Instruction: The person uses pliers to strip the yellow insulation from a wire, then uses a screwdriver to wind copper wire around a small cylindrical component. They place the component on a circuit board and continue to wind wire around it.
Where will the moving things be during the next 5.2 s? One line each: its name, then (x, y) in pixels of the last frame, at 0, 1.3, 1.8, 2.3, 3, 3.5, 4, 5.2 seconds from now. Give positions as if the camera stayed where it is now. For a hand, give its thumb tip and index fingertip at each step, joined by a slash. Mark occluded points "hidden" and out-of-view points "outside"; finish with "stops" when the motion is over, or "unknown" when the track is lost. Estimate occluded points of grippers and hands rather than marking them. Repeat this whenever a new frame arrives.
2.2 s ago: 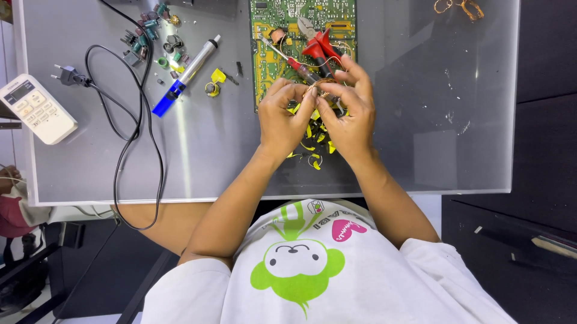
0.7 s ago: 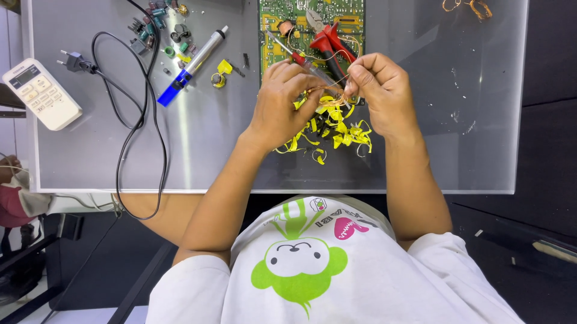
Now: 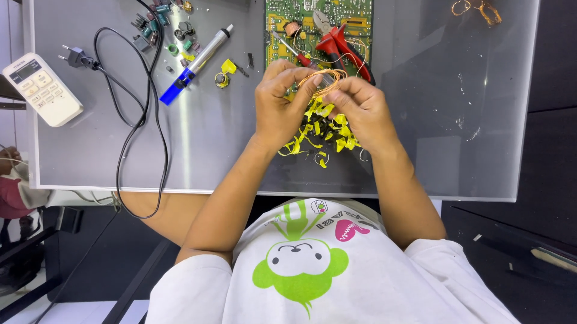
coiled copper wire bundle: (323, 82) (324, 87) (330, 86) (318, 79) (323, 79) (326, 83) (333, 90) (467, 13)
left hand: (318, 77)/(319, 73) (309, 81)/(315, 76) (320, 79)/(331, 73) (311, 69)/(310, 68) (330, 89)/(329, 88) (326, 96)/(321, 89) (326, 77)/(331, 86) (297, 32)/(294, 29)
right hand: (333, 91)/(330, 90) (347, 76)/(343, 82) (341, 75)/(341, 81) (328, 87)/(327, 86) (332, 87)/(333, 83) (336, 83)/(336, 83) (343, 75)/(336, 72) (456, 8)/outside

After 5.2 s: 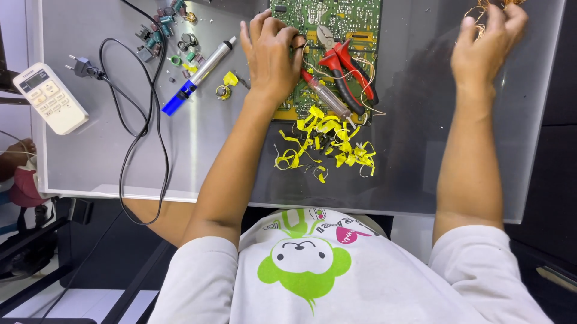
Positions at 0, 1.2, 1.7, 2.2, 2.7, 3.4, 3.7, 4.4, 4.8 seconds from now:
coiled copper wire bundle: (481, 27) (466, 44) stops
small copper-wound bobbin: (294, 43) (312, 107) (289, 86) (302, 110) (293, 92) (314, 102) (318, 105) (315, 105) (326, 99)
left hand: (300, 44)/(297, 41) (314, 116)/(316, 97) (289, 92)/(292, 76) (311, 120)/(314, 99) (297, 90)/(295, 76) (319, 113)/(310, 85) (320, 110)/(318, 93) (327, 109)/(322, 88) (332, 100)/(330, 77)
right hand: (469, 21)/(484, 1) (326, 101)/(324, 96) (332, 104)/(328, 107) (345, 110)/(346, 112) (339, 106)/(338, 117) (326, 112)/(323, 103) (331, 115)/(323, 99) (343, 100)/(335, 97) (338, 95)/(333, 93)

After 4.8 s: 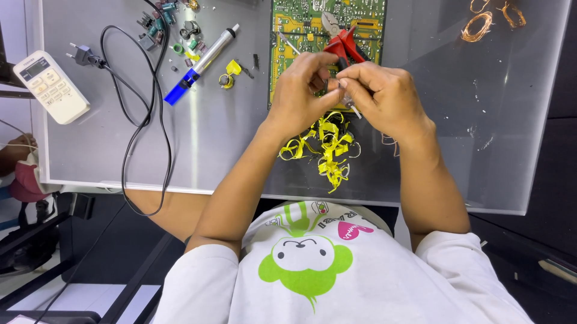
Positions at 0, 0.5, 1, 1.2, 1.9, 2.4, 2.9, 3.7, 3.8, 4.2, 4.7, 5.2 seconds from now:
small copper-wound bobbin: (333, 86) (314, 76) (323, 84) (325, 93) (318, 92) (302, 78) (312, 66) (296, 55) (296, 54) (290, 56) (288, 52) (292, 47)
red-handled pliers: (341, 42) (341, 42) (341, 42) (342, 45) (401, 43) stops
red and clear screwdriver: (316, 68) (316, 68) (316, 68) (316, 68) (316, 68) (313, 71) (424, 28) (447, 29) stops
left hand: (338, 87)/(336, 63) (331, 71)/(332, 55) (326, 86)/(335, 71) (326, 98)/(335, 83) (318, 95)/(324, 84) (305, 79)/(306, 67) (313, 70)/(311, 59) (294, 61)/(292, 47) (294, 60)/(292, 47) (288, 62)/(285, 49) (287, 57)/(283, 46) (291, 54)/(289, 33)
right hand: (345, 81)/(340, 79) (351, 61)/(347, 63) (348, 55)/(359, 49) (337, 64)/(355, 44) (388, 55)/(409, 49) (325, 84)/(337, 77) (421, 43)/(429, 48) (318, 75)/(314, 52) (307, 77)/(308, 43) (329, 76)/(314, 68) (306, 121)/(301, 93) (303, 117)/(294, 91)

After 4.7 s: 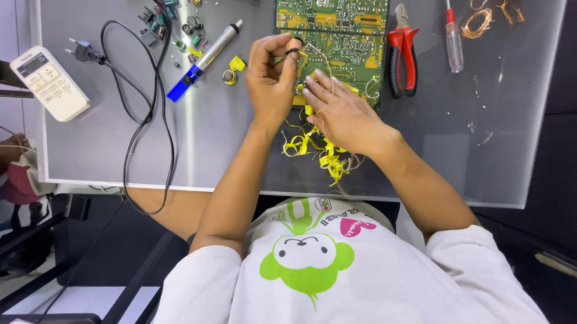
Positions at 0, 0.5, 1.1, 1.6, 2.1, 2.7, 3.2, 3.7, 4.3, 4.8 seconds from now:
small copper-wound bobbin: (294, 47) (298, 42) (311, 44) (325, 59) (314, 43) (288, 37) (281, 41) (293, 65) (300, 64) (302, 57)
pile of yellow insulation scraps: (325, 144) (325, 144) (325, 144) (325, 144) (325, 144) (325, 144) (324, 141) (324, 144) (334, 135) (331, 136)
left hand: (293, 52)/(289, 40) (296, 49)/(294, 28) (312, 49)/(312, 37) (328, 68)/(330, 46) (311, 43)/(313, 38) (276, 36)/(299, 26) (285, 41)/(286, 39) (297, 68)/(295, 67) (305, 68)/(303, 61) (307, 62)/(304, 49)
right hand: (309, 117)/(304, 90) (307, 113)/(298, 87) (342, 120)/(341, 95) (338, 60)/(334, 53) (333, 74)/(327, 72) (342, 136)/(330, 114) (315, 131)/(310, 118) (310, 112)/(311, 103) (346, 91)/(348, 90) (317, 141)/(303, 121)

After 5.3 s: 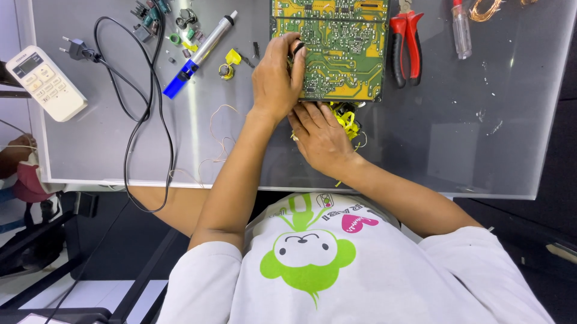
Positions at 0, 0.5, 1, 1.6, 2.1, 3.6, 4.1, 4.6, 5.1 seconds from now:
small copper-wound bobbin: (296, 48) (298, 48) (299, 49) (300, 49) (311, 59) hidden hidden hidden hidden
pile of yellow insulation scraps: (341, 126) (385, 130) (434, 133) (434, 133) (434, 133) (434, 133) (434, 133) (445, 131) (447, 131)
left hand: (301, 51)/(298, 38) (301, 52)/(299, 40) (302, 53)/(299, 40) (303, 53)/(300, 40) (313, 70)/(314, 48) (317, 95)/(325, 65) (320, 94)/(326, 61) (317, 96)/(323, 69) (314, 100)/(320, 72)
right hand: (295, 135)/(290, 113) (351, 131)/(345, 119) (349, 133)/(340, 124) (334, 159)/(347, 113) (293, 153)/(294, 125) (370, 108)/(375, 109) (289, 126)/(281, 106) (385, 124)/(385, 125) (361, 155)/(361, 154)

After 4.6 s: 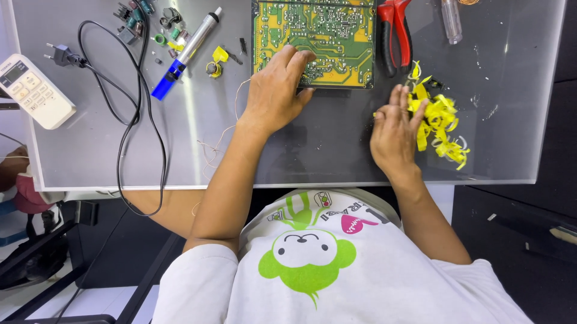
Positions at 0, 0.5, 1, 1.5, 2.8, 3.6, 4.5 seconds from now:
left hand: (307, 90)/(310, 61) (304, 94)/(308, 65) (305, 95)/(310, 70) (309, 97)/(314, 75) (314, 49)/(325, 42) (324, 58)/(326, 27) (327, 60)/(318, 32)
right hand: (377, 115)/(378, 116) (356, 147)/(356, 147) (350, 135)/(350, 136) (361, 139)/(367, 137) (454, 63)/(467, 91) (326, 70)/(327, 64) (345, 53)/(336, 45)

